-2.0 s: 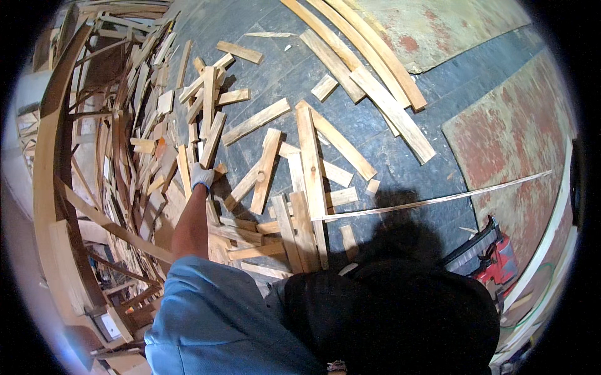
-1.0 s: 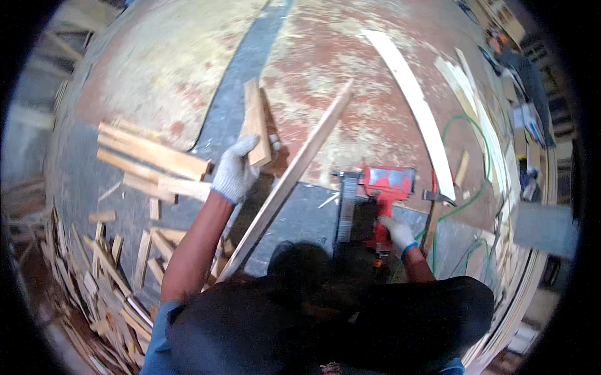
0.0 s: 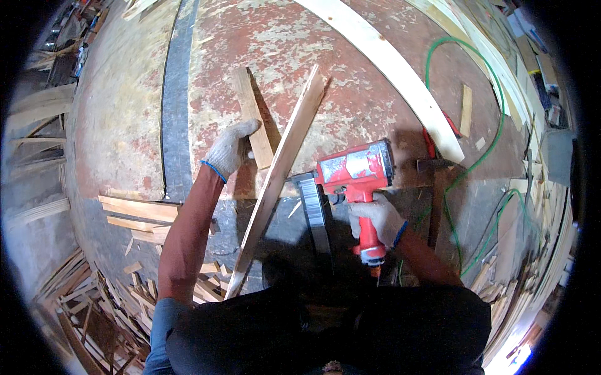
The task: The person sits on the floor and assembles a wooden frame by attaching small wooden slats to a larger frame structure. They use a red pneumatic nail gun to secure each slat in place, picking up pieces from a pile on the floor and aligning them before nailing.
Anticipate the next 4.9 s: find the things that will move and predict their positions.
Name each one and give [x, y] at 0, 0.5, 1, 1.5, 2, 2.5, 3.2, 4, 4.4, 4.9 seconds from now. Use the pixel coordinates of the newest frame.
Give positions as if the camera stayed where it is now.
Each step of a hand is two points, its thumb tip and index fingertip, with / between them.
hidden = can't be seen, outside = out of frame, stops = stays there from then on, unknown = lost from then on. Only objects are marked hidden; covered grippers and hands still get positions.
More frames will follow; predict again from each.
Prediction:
red pneumatic nail gun: [353, 184] [394, 136] [390, 126] [391, 122] [390, 125] [389, 124] stops
plain tan wooden slat: [252, 117] [254, 73] [263, 67] [265, 64] stops
left hand: [253, 119]/[260, 118] [255, 70]/[264, 69] [264, 63]/[274, 63] [266, 62]/[277, 63] [269, 62]/[278, 63] [268, 62]/[276, 64] stops
right hand: [353, 208]/[350, 213] [391, 159]/[389, 164] [387, 143]/[383, 147] [389, 138]/[392, 152] [391, 135]/[386, 144] [389, 134]/[378, 137] stops

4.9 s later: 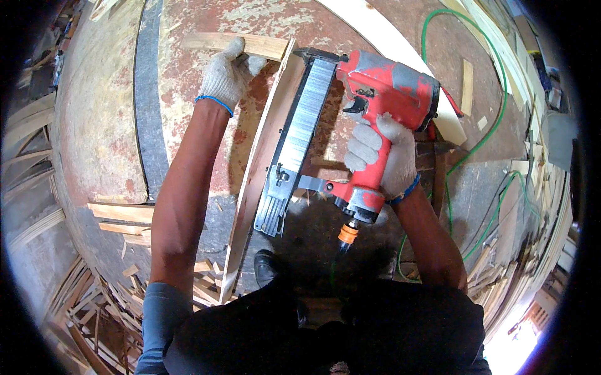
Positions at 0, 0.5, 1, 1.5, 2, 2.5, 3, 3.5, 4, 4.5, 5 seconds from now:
red pneumatic nail gun: [379, 107] [380, 106] [379, 110] [381, 112] [373, 111] [380, 116] [378, 114] [383, 119] [393, 147] [397, 137] [399, 134]
wooden slat with orange stain: hidden hidden hidden hidden hidden hidden hidden hidden hidden [162, 302] [170, 289]
left hand: [237, 40]/[247, 41] [239, 41]/[248, 42] [239, 43]/[247, 42] [233, 42]/[245, 43] [236, 42]/[250, 45] [236, 41]/[250, 44] [241, 42]/[253, 44] [243, 44]/[255, 48] [236, 100]/[249, 105] [165, 279]/[163, 276] [174, 284]/[169, 282]
right hand: [385, 117]/[368, 120] [383, 116]/[369, 123] [379, 120]/[355, 118] [382, 121]/[354, 118] [376, 120]/[352, 122] [384, 124]/[357, 127] [386, 124]/[350, 121] [389, 127]/[359, 129] [388, 158]/[381, 165] [396, 138]/[379, 139] [400, 132]/[385, 135]

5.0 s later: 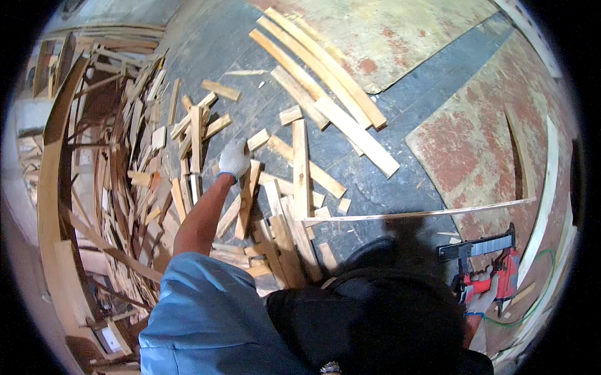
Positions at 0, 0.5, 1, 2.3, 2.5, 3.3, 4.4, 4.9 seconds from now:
red pneumatic nail gun: [496, 274] [495, 276] [496, 275] [497, 273] [497, 274] [502, 270] [506, 264] [495, 276]
yellowish wooden slat: hidden hidden hidden hidden hidden hidden [229, 249] [203, 207]
wooden slat with orange stain: [243, 151] [328, 94] [458, 140] [240, 197] [246, 198] [277, 182] stops
left hand: [249, 152]/[244, 144] [312, 68]/[328, 70] [451, 96]/[458, 107] [245, 202]/[236, 196] [256, 204]/[244, 199] [238, 175]/[230, 168] [226, 227]/[229, 231] [222, 208]/[220, 202]

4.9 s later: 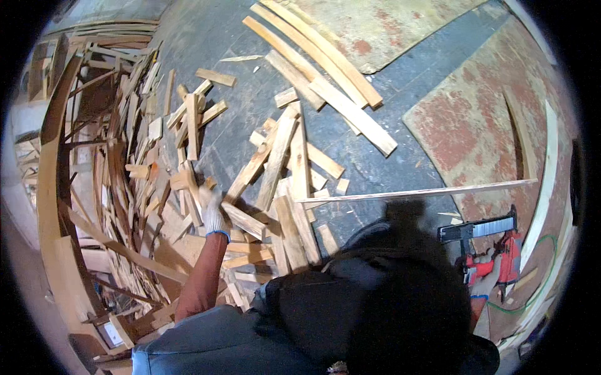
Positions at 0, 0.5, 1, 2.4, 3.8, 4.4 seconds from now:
red pneumatic nail gun: [498, 260] [501, 256] [500, 257] [507, 258] [511, 249] [509, 249]
gray-streaked wooden slat: [239, 217] [340, 101] [349, 98] [501, 135] stops
yellowish wooden slat: [202, 192] [371, 71] stops
left hand: [221, 193]/[219, 187] [335, 84]/[328, 65] [329, 118]/[319, 111] [503, 136]/[503, 141] [505, 136]/[503, 140] [503, 128]/[501, 137]
right hand: [501, 256]/[492, 249] [500, 254]/[492, 250] [498, 257]/[490, 251] [502, 262]/[493, 266] stops

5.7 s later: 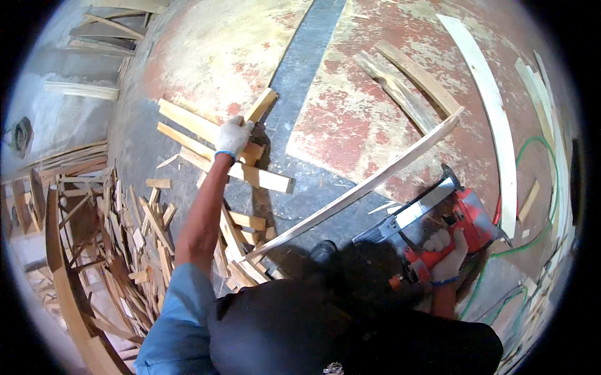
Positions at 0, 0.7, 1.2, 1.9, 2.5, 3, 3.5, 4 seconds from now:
red pneumatic nail gun: [462, 225] [457, 228] [463, 227] [454, 221] [450, 219] [447, 221] [450, 227] [451, 235]
long wooden frame board: [362, 187] [362, 187] [362, 187] [362, 187] [362, 187] [362, 187] [362, 187] [379, 170]
yellowish wooden slat: [250, 118] [388, 129] [370, 108] [374, 109] [372, 109] [372, 109] [372, 111] [382, 77]
left hand: [253, 123]/[246, 123] [374, 141]/[372, 136] [371, 105]/[375, 108] [376, 108]/[379, 111] [375, 108]/[378, 111] [375, 108]/[378, 111] [373, 120]/[378, 125] [383, 176]/[368, 174]
right hand: [463, 227]/[452, 242] [454, 230]/[447, 238] [459, 234]/[447, 245] [448, 233]/[437, 251] [440, 230]/[432, 246] [437, 232]/[429, 251] [444, 235]/[432, 239] [447, 239]/[437, 254]

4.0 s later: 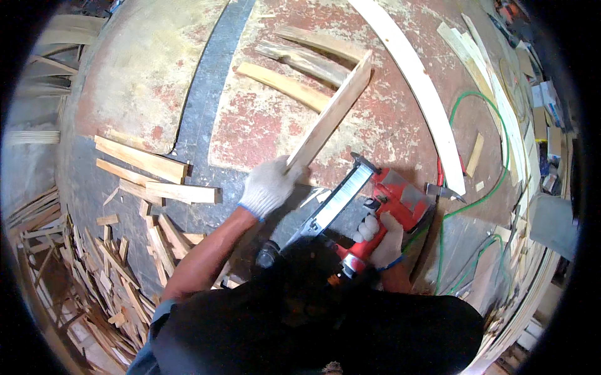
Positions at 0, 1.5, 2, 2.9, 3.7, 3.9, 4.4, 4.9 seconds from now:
red pneumatic nail gun: [390, 206] [397, 207] [388, 208] [396, 178] [388, 180] [389, 175] [390, 162] [386, 160]
wooden slat with orange stain: hidden [141, 231] [165, 170] [266, 95] [268, 103] [260, 91] [270, 94] [270, 96]
left hand: [300, 166]/[286, 168] [127, 224]/[139, 209] [149, 157]/[171, 146] [266, 105]/[277, 87] [273, 115]/[283, 91] [266, 99]/[278, 80] [273, 102]/[285, 85] [276, 102]/[286, 89]
right hand: [386, 211]/[380, 228] [396, 203]/[387, 216] [387, 212]/[382, 225] [395, 188]/[379, 188] [387, 188]/[379, 194] [388, 185]/[381, 191] [390, 174]/[384, 185] [386, 172]/[386, 193]

